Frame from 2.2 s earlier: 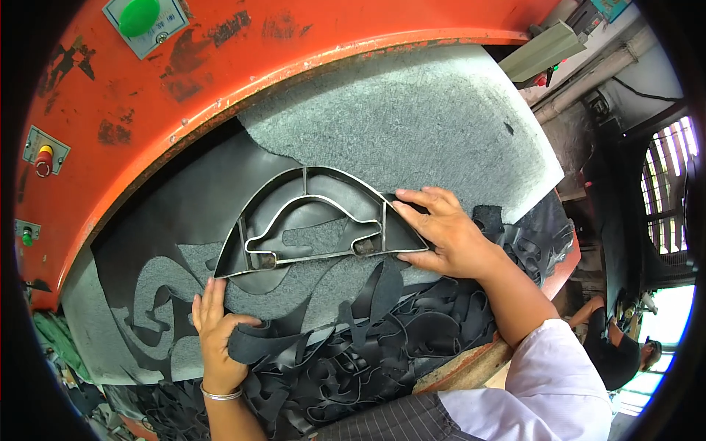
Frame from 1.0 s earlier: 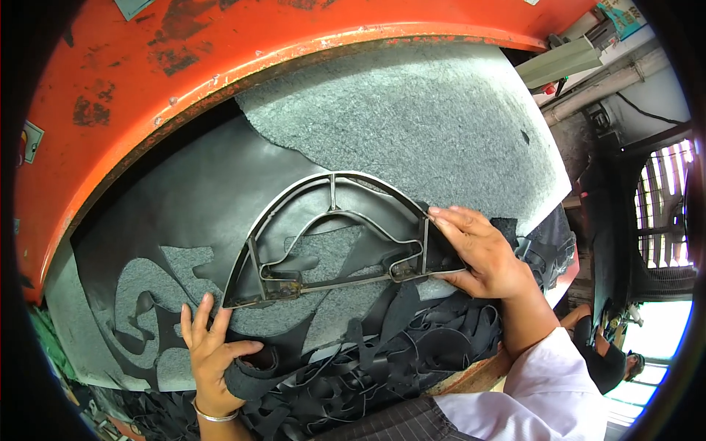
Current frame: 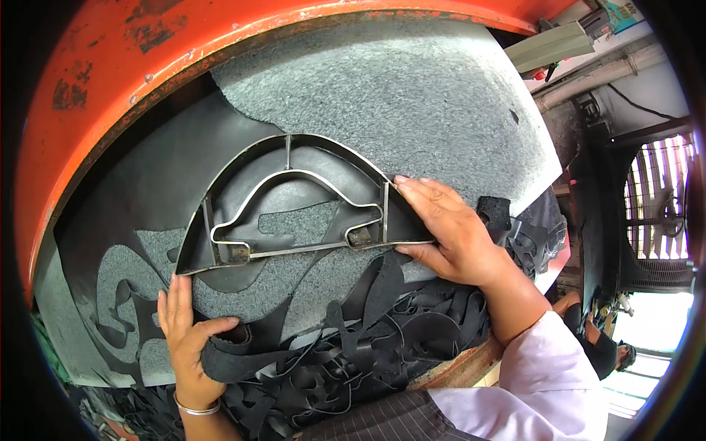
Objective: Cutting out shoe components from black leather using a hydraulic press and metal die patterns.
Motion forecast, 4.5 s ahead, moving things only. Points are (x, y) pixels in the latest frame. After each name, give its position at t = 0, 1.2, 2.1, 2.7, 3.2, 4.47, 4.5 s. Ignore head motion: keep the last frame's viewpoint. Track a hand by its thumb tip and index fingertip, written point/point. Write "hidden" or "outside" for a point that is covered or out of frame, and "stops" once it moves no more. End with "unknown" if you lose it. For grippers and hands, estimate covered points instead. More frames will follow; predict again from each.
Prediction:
large arched metal cutting die: (296, 204) (288, 196) (177, 195) (179, 177) (180, 179) (160, 217) (159, 219)
bunch of cut black leather pieces: (234, 357) (248, 337) (204, 414) outside (148, 276) (149, 301) (148, 302)
left hand: (243, 339)/(226, 327) (238, 330)/(233, 315) (189, 410)/(192, 404) outside/(183, 438) (126, 265)/(132, 247) (129, 280)/(125, 275) (129, 280)/(126, 275)
right hand: (405, 248)/(401, 186) (381, 247)/(385, 182) (244, 235)/(263, 179) (255, 224)/(260, 158) (275, 245)/(268, 181) (270, 289)/(248, 227) (271, 288)/(249, 227)

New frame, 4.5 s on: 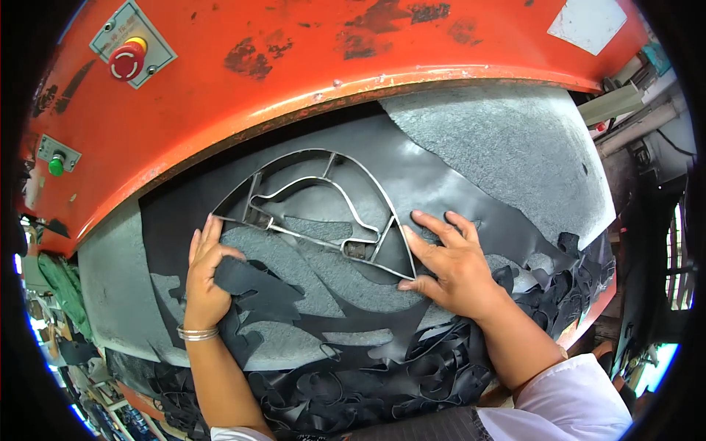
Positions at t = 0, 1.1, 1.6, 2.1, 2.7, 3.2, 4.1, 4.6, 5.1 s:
large arched metal cutting die: (314, 212) (306, 209) (311, 193) (331, 173) (352, 165) (335, 164) stops
bunch of cut black leather pieces: (257, 289) (249, 286) (255, 265) (267, 252) (262, 249) (255, 267) outside (393, 415) outside
left hand: (242, 265)/(236, 260) (232, 259)/(227, 258) (222, 260)/(229, 238) (232, 250)/(234, 228) (228, 251)/(223, 228) (222, 270)/(222, 242) outside (383, 424)/(386, 418) outside
right hand: (405, 289)/(405, 234) (397, 288)/(400, 230) (395, 279)/(400, 221) (401, 268)/(406, 210) (402, 262)/(409, 203) (398, 264)/(407, 204) (532, 410)/(564, 381) (406, 402)/(397, 402) (423, 414)/(438, 384)

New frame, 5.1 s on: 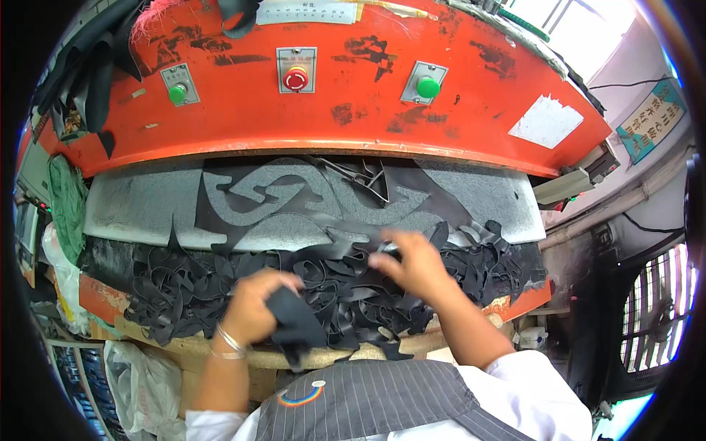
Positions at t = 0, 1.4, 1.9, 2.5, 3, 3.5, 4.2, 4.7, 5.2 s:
large arched metal cutting die: (359, 176) (455, 267) (445, 297) (429, 300) stops
bunch of cut black leather pieces: (295, 322) (419, 247) (386, 303) (380, 311) (196, 375) outside hidden hidden hidden
left hand: (288, 299)/(299, 288) (409, 242)/(432, 205) (386, 296)/(391, 285) (360, 308)/(367, 299) (185, 392)/(180, 386) outside (222, 351)/(224, 346) (261, 313)/(258, 306) (291, 348)/(280, 321)
right hand: (372, 265)/(386, 234) (466, 301)/(462, 276) (475, 319)/(478, 295) (375, 213)/(379, 189) (383, 202)/(384, 181) (385, 186)/(388, 169) (310, 329)/(304, 311) (444, 242)/(448, 234) (384, 284)/(381, 266)

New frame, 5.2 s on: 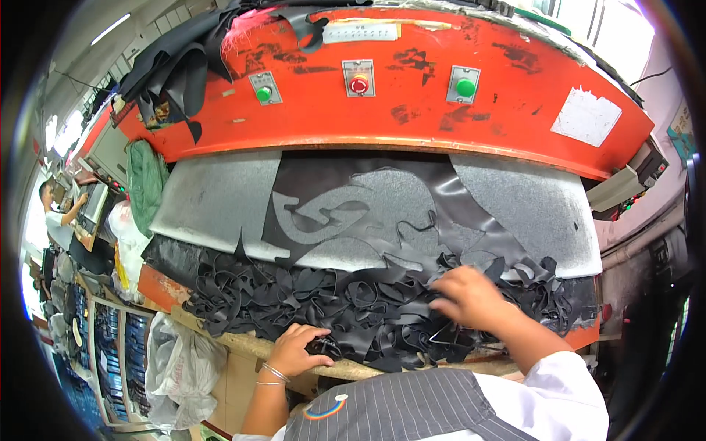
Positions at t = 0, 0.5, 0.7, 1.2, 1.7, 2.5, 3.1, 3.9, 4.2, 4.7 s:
small curved metal cutting die: (325, 347) (361, 317) (490, 246) (499, 240) (486, 207) (498, 233) (504, 250) (512, 238) (516, 222) (514, 217)
left hand: (333, 361)/(326, 333) (351, 332)/(343, 310) (365, 334)/(360, 317) (358, 321)/(357, 315) (234, 156)/(243, 169) (362, 313)/(356, 316) (358, 375)/(343, 378) (352, 372)/(344, 374) (244, 223)/(244, 242) (250, 198)/(234, 219)
right hand: (436, 310)/(435, 290) (380, 325)/(375, 300) (488, 264)/(495, 242) (499, 258)/(508, 234) (474, 208)/(488, 191) (471, 317)/(488, 313) (505, 257)/(515, 240) (511, 255)/(518, 227) (516, 223)/(530, 194) (508, 182)/(520, 180)

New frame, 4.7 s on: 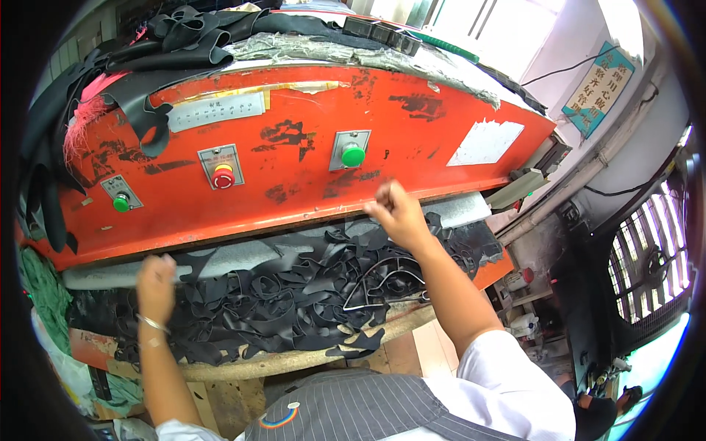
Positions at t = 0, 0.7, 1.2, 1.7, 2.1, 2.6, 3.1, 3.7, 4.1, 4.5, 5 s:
small curved metal cutting die: (382, 213) (381, 205) (397, 220) (336, 208) (337, 219) (321, 224) (326, 210) (331, 197) (359, 215) stops
left hand: (172, 263)/(167, 281) (287, 355)/(283, 355) (328, 238)/(327, 224) (328, 254)/(325, 248) (330, 251)/(326, 247) (110, 198)/(117, 201) (299, 371)/(297, 370) (301, 361)/(295, 364) (300, 356)/(293, 359) (291, 352)/(288, 354) (113, 207)/(122, 215)
right hand: (367, 206)/(380, 200) (385, 213)/(388, 192) (396, 223)/(401, 209) (321, 217)/(325, 186) (340, 236)/(330, 198) (335, 157)/(358, 144) (331, 255)/(343, 248) (318, 205)/(336, 196) (360, 225)/(358, 201) (368, 226)/(364, 202) (340, 162)/(359, 157)

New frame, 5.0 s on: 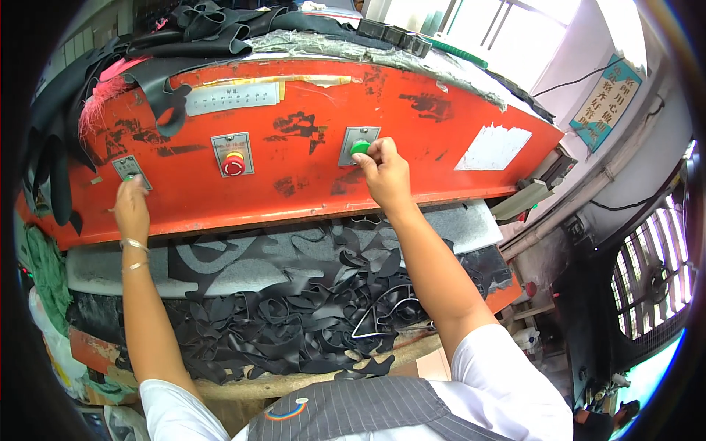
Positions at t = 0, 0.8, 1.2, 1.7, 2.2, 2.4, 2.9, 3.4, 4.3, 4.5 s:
small curved metal cutting die: (374, 221) (380, 219) (364, 224) (359, 207) (359, 212) (359, 209) (360, 204) (360, 200) (193, 262) (196, 260)
left hand: (130, 179)/(136, 192) (301, 370)/(294, 375) (300, 364)/(290, 370) (300, 363)/(291, 367) (151, 197)/(155, 206) (148, 173)/(145, 191) (290, 370)/(283, 376) (288, 372)/(282, 372) (192, 280)/(174, 251) (191, 279)/(175, 249)
right hand: (355, 159)/(373, 155) (374, 233)/(389, 220) (364, 230)/(373, 214) (363, 219)/(365, 195) (366, 173)/(383, 156) (368, 154)/(384, 148) (377, 220)/(387, 209) (364, 210)/(371, 195) (201, 259)/(183, 243) (205, 284)/(199, 246)

